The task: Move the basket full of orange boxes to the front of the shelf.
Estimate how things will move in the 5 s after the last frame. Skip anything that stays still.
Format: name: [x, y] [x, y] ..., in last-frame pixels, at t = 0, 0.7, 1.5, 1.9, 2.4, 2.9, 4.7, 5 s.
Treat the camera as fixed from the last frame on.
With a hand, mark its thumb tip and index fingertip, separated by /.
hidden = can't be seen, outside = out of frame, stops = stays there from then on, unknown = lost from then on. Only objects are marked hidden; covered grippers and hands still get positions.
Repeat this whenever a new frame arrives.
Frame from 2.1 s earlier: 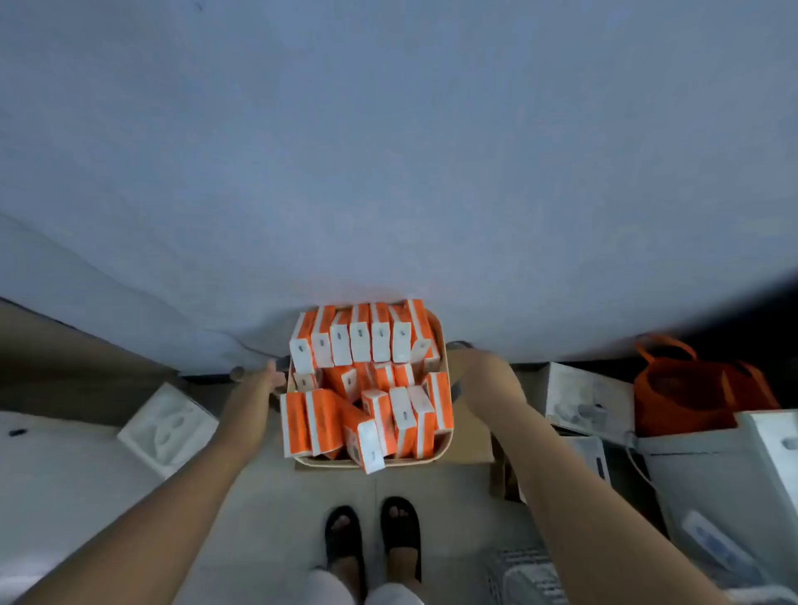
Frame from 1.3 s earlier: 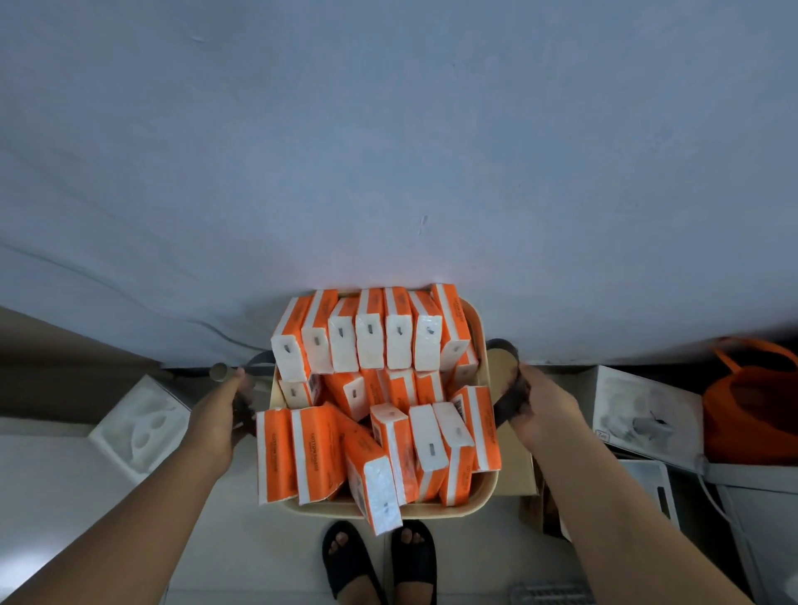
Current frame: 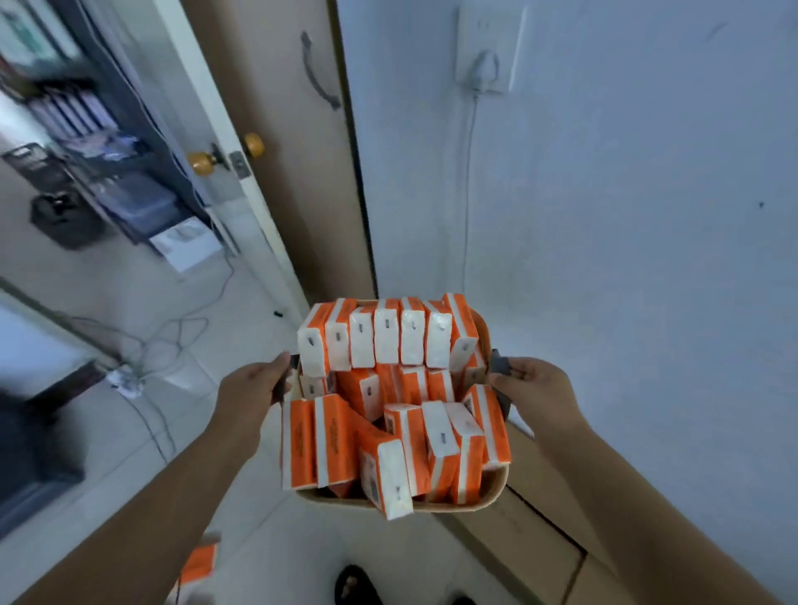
beige basket with dark handles: [394, 405] outside outside outside outside outside outside outside
left hand: [290, 356]/[293, 372] outside outside outside unknown
right hand: [496, 381]/[493, 368] [109, 324]/[109, 324] outside outside outside outside outside outside

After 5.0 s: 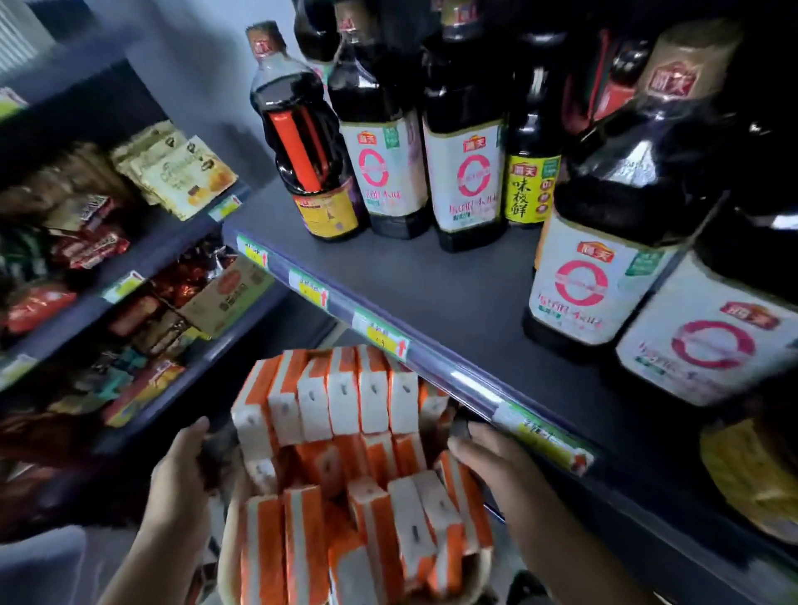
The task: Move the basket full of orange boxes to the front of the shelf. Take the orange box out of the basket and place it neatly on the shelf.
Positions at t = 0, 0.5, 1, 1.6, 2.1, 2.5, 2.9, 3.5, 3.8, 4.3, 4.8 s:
beige basket with dark handles: [355, 486] [348, 440] [314, 462] [304, 474] [313, 469] [311, 483] [322, 484] stops
orange tissue pack: [464, 501] [464, 501] [464, 501] [464, 501] [464, 501] [464, 501] [464, 501] [390, 419] [383, 415] [411, 409] [453, 383]
orange tissue pack: [440, 529] [440, 529] [440, 529] [440, 529] [440, 529] [440, 529] [440, 529] [440, 529] [429, 519] [402, 497] [360, 462]
left hand: [206, 419]/[244, 436] [219, 398]/[241, 421] [205, 441]/[220, 446] [222, 471]/[233, 476] [256, 458]/[261, 469] [267, 482]/[274, 499] [286, 484]/[287, 502] [342, 463]/[338, 457] [363, 466]/[360, 459] [371, 458]/[366, 450] [361, 454]/[360, 462]
right hand: [446, 428]/[448, 426] [426, 420]/[439, 391] [376, 415]/[370, 394] [346, 450]/[345, 436] [356, 439]/[350, 437] [339, 435]/[332, 439] [351, 440]/[344, 423] [366, 451]/[373, 441] [367, 453]/[377, 452] [406, 464]/[408, 456] [453, 457]/[455, 444]

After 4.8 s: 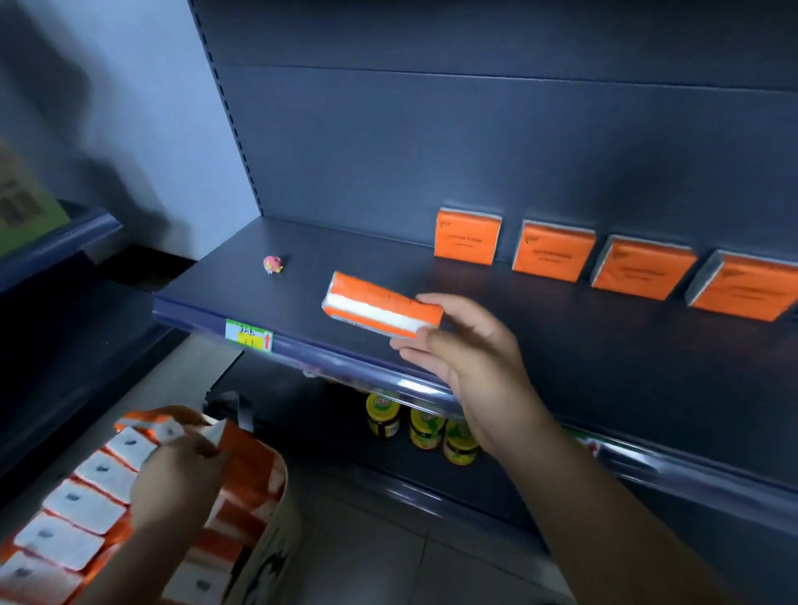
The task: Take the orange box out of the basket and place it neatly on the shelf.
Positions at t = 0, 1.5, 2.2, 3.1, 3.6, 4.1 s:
orange tissue pack: [382, 307] [570, 255] [569, 243] [548, 259] stops
orange tissue pack: [214, 439] [445, 254] [477, 243] [479, 244] [461, 245] [461, 245]
orange tissue pack: hidden hidden hidden hidden [183, 567] outside
left hand: [223, 448]/[222, 464] [429, 236]/[424, 217] [478, 241]/[495, 222] [481, 250]/[469, 216] [193, 390]/[162, 350] [47, 544]/[34, 538]
right hand: [417, 332]/[416, 307] [616, 228]/[602, 234] [582, 251]/[588, 214] [550, 267]/[555, 237] [262, 388]/[289, 341] [137, 531]/[169, 503]

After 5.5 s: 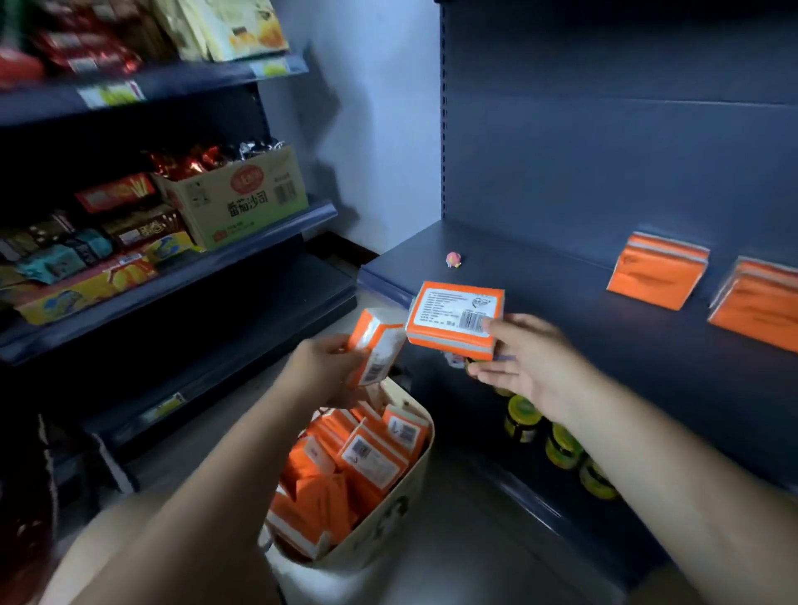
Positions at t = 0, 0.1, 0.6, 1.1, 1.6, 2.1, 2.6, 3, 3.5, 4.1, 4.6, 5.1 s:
orange tissue pack: [455, 319] [475, 311] [595, 295] [761, 231] outside outside outside outside outside outside stops
orange tissue pack: [377, 348] [388, 310] [490, 242] [624, 241] [742, 278] outside outside outside outside outside stops
left hand: [363, 357]/[367, 353] [376, 339]/[381, 333] [471, 247]/[441, 248] [614, 257]/[597, 242] [749, 275]/[718, 260] outside outside outside outside outside [635, 382]/[596, 311] [349, 451]/[319, 413]
right hand: [481, 324]/[484, 326] [500, 322]/[498, 321] [593, 338]/[606, 303] [749, 283]/[794, 248] outside outside outside outside outside outside [682, 364]/[686, 313] [375, 423]/[382, 393]

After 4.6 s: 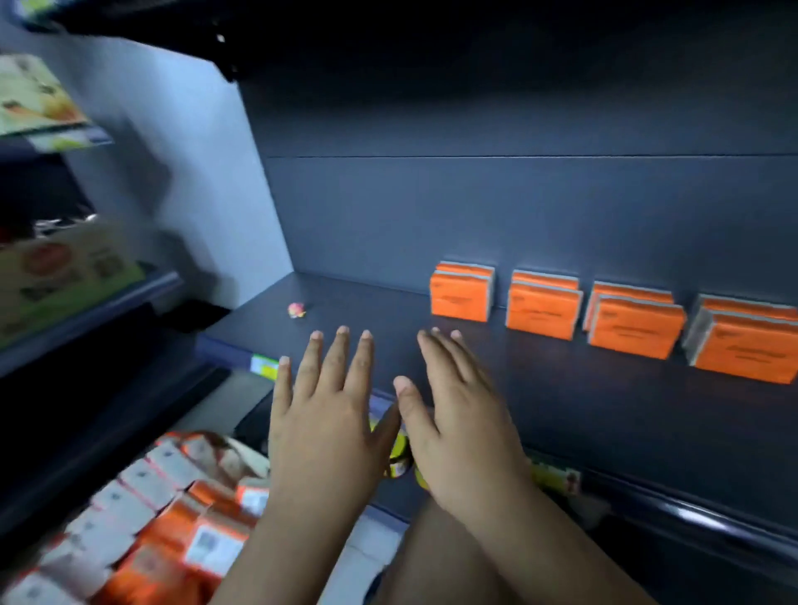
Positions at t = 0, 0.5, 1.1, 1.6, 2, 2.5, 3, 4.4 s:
orange tissue pack: [214, 546] [214, 546] [193, 552] [155, 523] [168, 450] [456, 320] [705, 342] outside
orange tissue pack: hidden hidden outside outside [90, 548] [371, 362] [668, 358] outside
left hand: [390, 402]/[359, 344] [137, 568]/[98, 531] outside outside [95, 543]/[79, 524] [383, 342]/[374, 320] [638, 328]/[630, 324] outside
right hand: [404, 378]/[421, 331] [166, 522]/[183, 481] [172, 563]/[197, 513] [171, 513]/[160, 505] [186, 463]/[200, 391] [482, 343]/[473, 312] [748, 356]/[743, 332] outside

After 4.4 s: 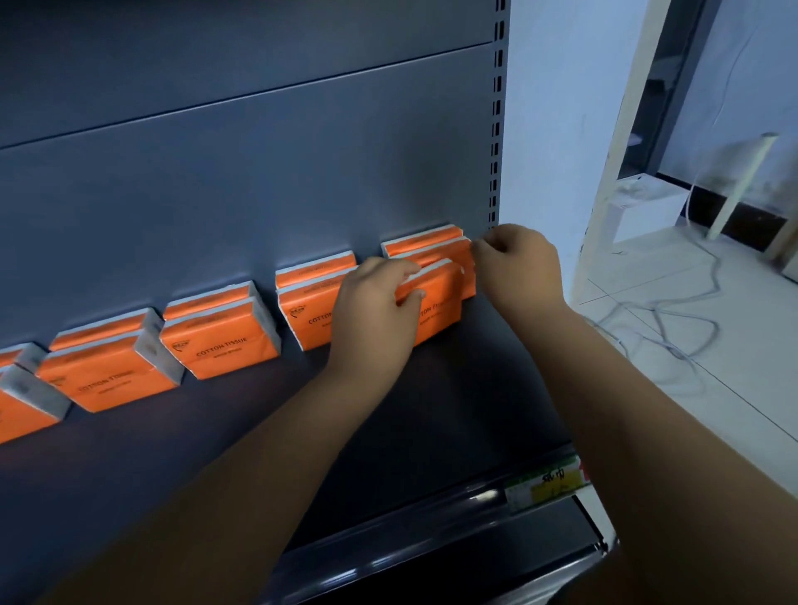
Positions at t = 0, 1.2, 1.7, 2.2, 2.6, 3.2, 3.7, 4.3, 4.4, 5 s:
orange tissue pack: [424, 303] [461, 282] stops
left hand: [415, 293]/[414, 267] [151, 405]/[116, 342] unknown
right hand: [483, 247]/[477, 260] [200, 363]/[250, 292] unknown

